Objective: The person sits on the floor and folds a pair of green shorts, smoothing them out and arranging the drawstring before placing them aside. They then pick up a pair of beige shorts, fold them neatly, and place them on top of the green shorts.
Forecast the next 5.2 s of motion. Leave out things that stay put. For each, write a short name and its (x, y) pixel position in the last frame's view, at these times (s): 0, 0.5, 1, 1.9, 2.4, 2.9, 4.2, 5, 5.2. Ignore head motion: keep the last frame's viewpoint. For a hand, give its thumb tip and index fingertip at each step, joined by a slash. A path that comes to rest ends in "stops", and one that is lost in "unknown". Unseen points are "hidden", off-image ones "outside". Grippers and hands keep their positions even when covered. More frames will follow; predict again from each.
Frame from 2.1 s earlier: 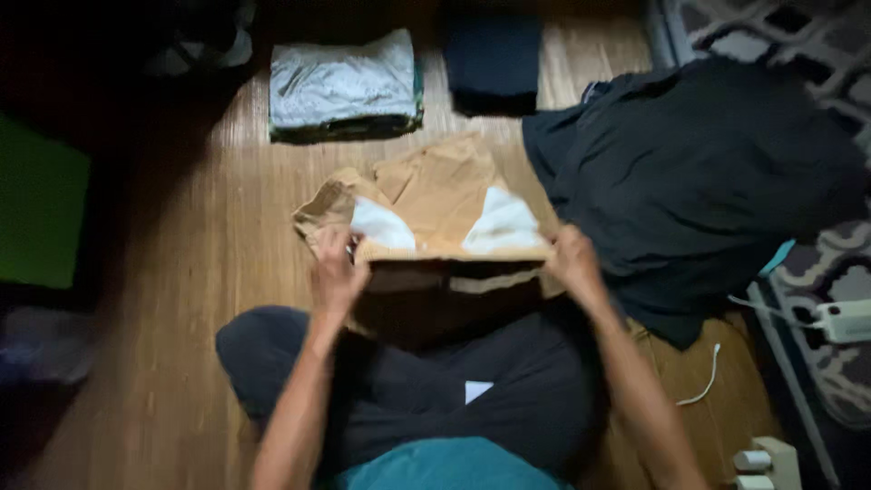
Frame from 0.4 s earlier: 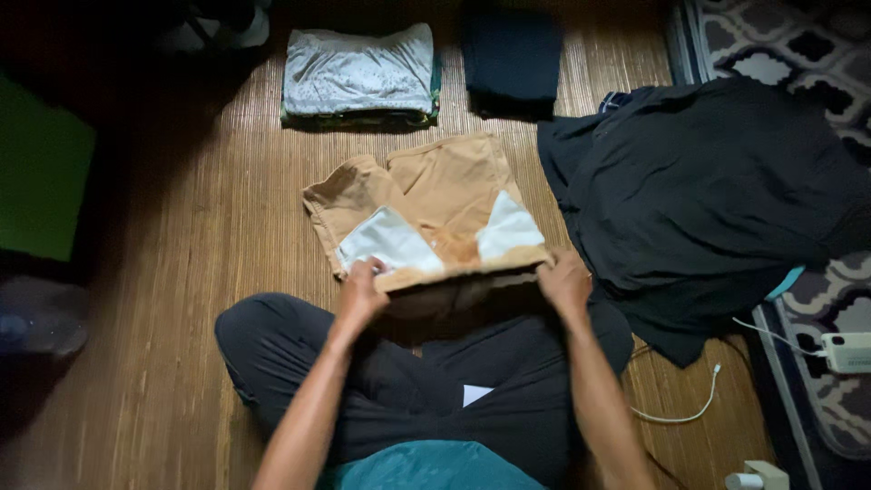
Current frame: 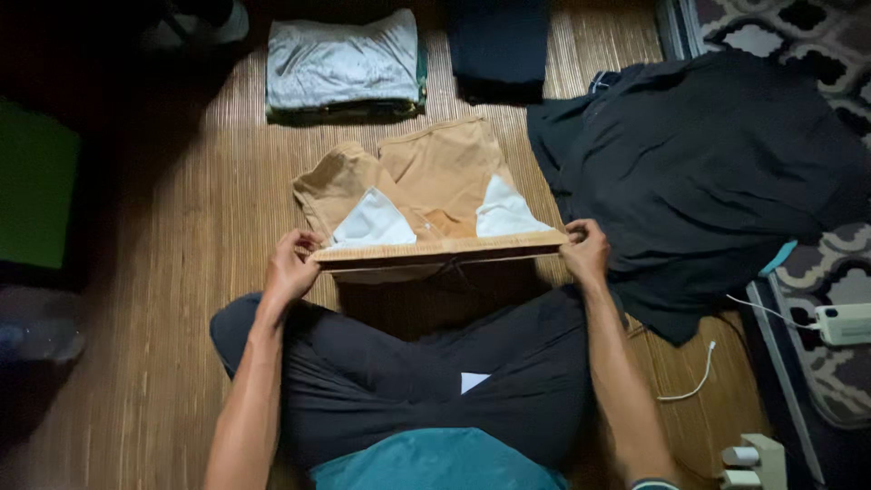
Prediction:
beige drawstring shorts: (425, 204) (420, 225) (418, 244) (457, 274) (441, 294) (478, 253) (419, 261) (411, 253) (417, 252)
left hand: (324, 259)/(320, 247) (416, 275)/(402, 270) (491, 331)/(471, 326) (387, 265)/(398, 259) (358, 250)/(378, 251) (431, 276)/(432, 279) (270, 265)/(297, 248) (462, 282)/(461, 270) (487, 323)/(480, 309)
right hand: (564, 241)/(569, 233) (479, 298)/(485, 286) (446, 249)/(435, 244) (507, 266)/(490, 261) (572, 285)/(545, 277) (474, 264)/(467, 231) (591, 234)/(635, 218) (447, 301)/(443, 286) (478, 308)/(467, 303)

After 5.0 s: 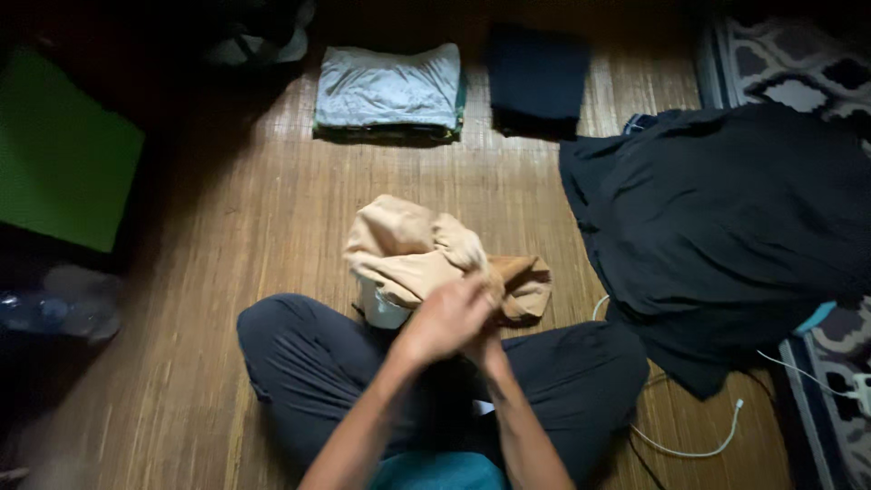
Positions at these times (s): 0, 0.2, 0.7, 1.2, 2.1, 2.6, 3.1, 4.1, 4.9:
beige drawstring shorts: (435, 265) (443, 264) (466, 268) (463, 282) (508, 326) (467, 318) (450, 258) (471, 300) (458, 247)
left hand: (486, 295)/(485, 285) (508, 337)/(502, 323) (517, 385)/(519, 342) (459, 363)/(459, 346) (534, 430)/(542, 415) (411, 261)/(405, 246) (301, 213)/(294, 213) (381, 247)/(392, 237) (524, 207)/(520, 187)
right hand: (465, 317)/(462, 302) (496, 327)/(485, 320) (490, 296)/(475, 288) (490, 291)/(476, 279) (460, 234)/(456, 219) (457, 295)/(453, 277) (612, 266)/(601, 275) (573, 332)/(566, 331) (518, 231)/(518, 167)

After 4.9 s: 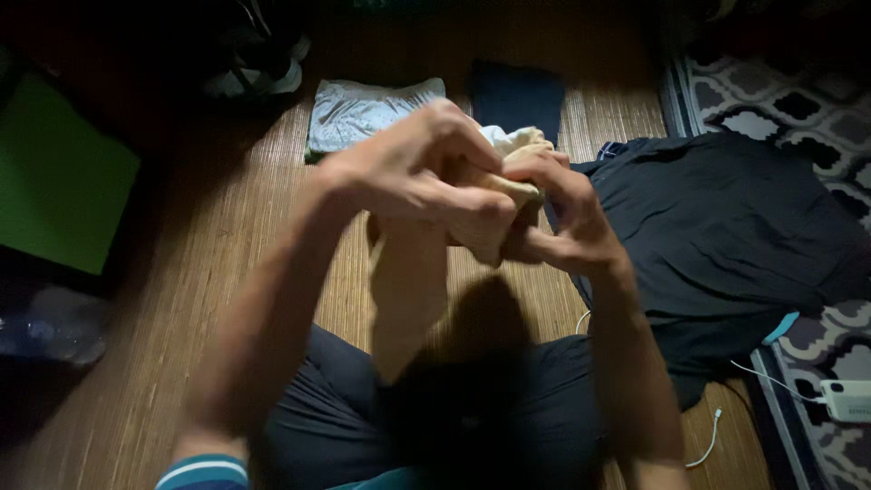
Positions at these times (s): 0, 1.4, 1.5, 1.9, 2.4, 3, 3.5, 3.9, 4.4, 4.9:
beige drawstring shorts: (442, 245) (487, 206) (487, 207) (470, 224) (461, 177) (441, 227) (424, 226) (390, 235) (395, 239) (397, 243)
left hand: (498, 206)/(495, 190) (372, 165)/(324, 157) (370, 167)/(323, 157) (381, 129)/(369, 111) (367, 197)/(363, 182) (443, 318)/(436, 317) (376, 286)/(372, 269) (340, 268)/(320, 274) (341, 263)/(343, 266) (345, 284)/(307, 272)
right hand: (497, 231)/(495, 174) (641, 209)/(669, 208) (639, 208)/(669, 206) (602, 178)/(615, 162) (526, 269)/(528, 263) (480, 295)/(493, 282) (477, 301)/(483, 292) (476, 308)/(483, 303) (490, 295)/(498, 288) (496, 295)/(512, 286)

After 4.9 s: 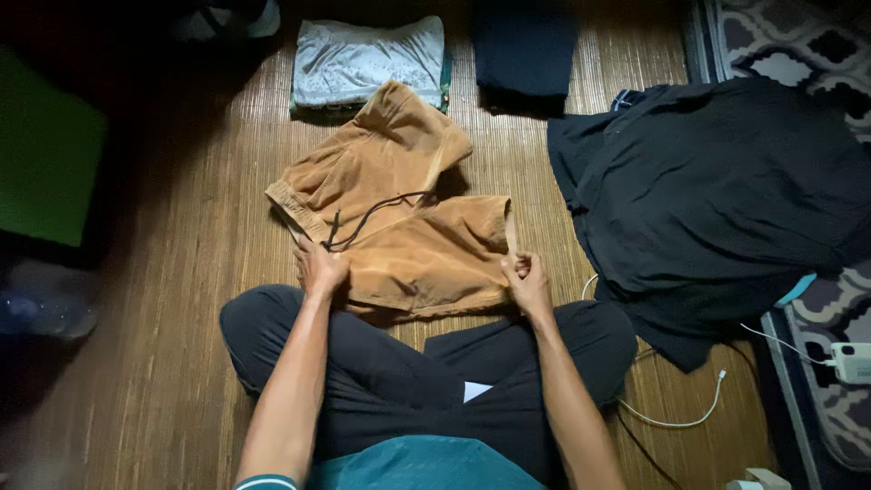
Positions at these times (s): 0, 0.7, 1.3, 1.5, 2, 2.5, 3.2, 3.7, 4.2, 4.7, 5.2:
beige drawstring shorts: (397, 211) (402, 215) (410, 217) (411, 218) (417, 218) (425, 223) (431, 221) (438, 187) (428, 194) (432, 185) (433, 198)
left hand: (343, 254)/(303, 242) (347, 249)/(301, 238) (363, 248)/(329, 228) (360, 242)/(326, 232) (343, 213)/(344, 227) (347, 211)/(338, 211) (330, 166)/(334, 174) (337, 99)/(319, 105) (407, 198)/(389, 162) (380, 199)/(374, 164) (382, 212)/(388, 199)
right hand: (503, 266)/(520, 256) (510, 274)/(528, 259) (491, 289)/(509, 291) (498, 249)/(513, 243) (486, 155)/(507, 151) (518, 205)/(526, 204) (532, 130)/(536, 131) (558, 101)/(576, 92) (457, 201)/(470, 167) (497, 229)/(505, 222) (481, 254)/(485, 249)

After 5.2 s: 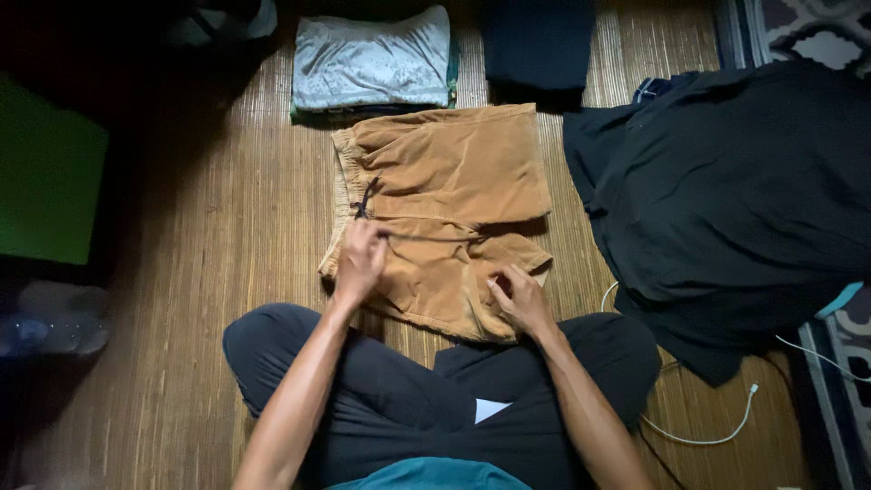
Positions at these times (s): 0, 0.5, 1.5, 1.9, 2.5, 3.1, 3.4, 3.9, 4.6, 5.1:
left hand: (384, 239)/(389, 226) (338, 205)/(305, 170) (374, 263)/(353, 273) (373, 274)/(345, 277) (366, 272)/(357, 271) (374, 253)/(368, 250) (380, 252)/(381, 236) (363, 219)/(353, 220) (343, 188)/(351, 190) (327, 191)/(331, 212)
right hand: (491, 282)/(495, 275) (427, 260)/(430, 251) (430, 161)/(428, 178) (509, 114)/(500, 128) (516, 94)/(512, 111) (353, 211)/(356, 204) (462, 141)/(453, 144) (484, 184)/(491, 183) (367, 332)/(375, 328) (392, 348)/(399, 340)

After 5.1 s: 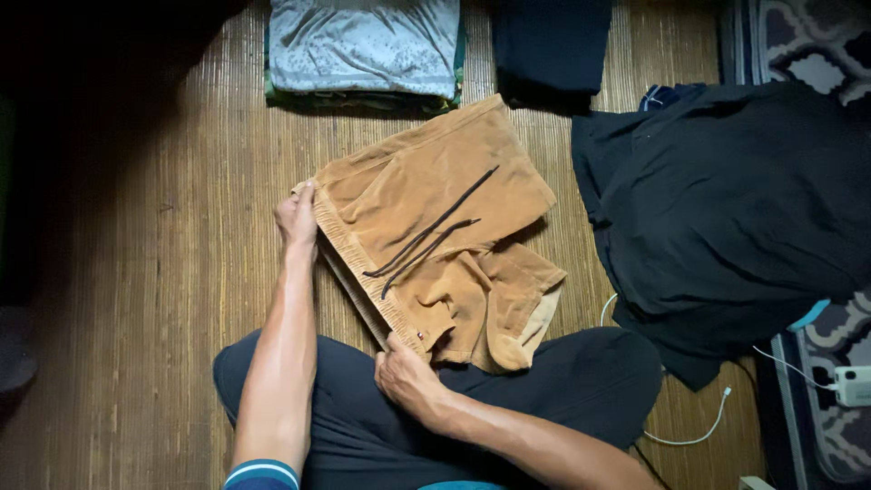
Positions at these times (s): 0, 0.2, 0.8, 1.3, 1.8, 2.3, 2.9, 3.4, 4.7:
beige drawstring shorts: (442, 242) (450, 242) (440, 240) (435, 245) (448, 240) (472, 265) (480, 314) (470, 268) (574, 291)
left hand: (313, 186)/(318, 210) (335, 186)/(340, 201) (306, 176)/(313, 199) (294, 176)/(308, 193) (329, 188)/(327, 200) (379, 282)/(385, 242) (477, 242)/(507, 203) (465, 128)/(458, 59) (529, 229)/(552, 177)
right hand: (392, 371)/(399, 361) (392, 332)/(394, 329) (404, 367)/(411, 363) (403, 373)/(408, 373) (388, 374)/(403, 363) (444, 411)/(452, 395) (453, 389)/(450, 361) (523, 353)/(523, 344) (718, 223)/(776, 185)

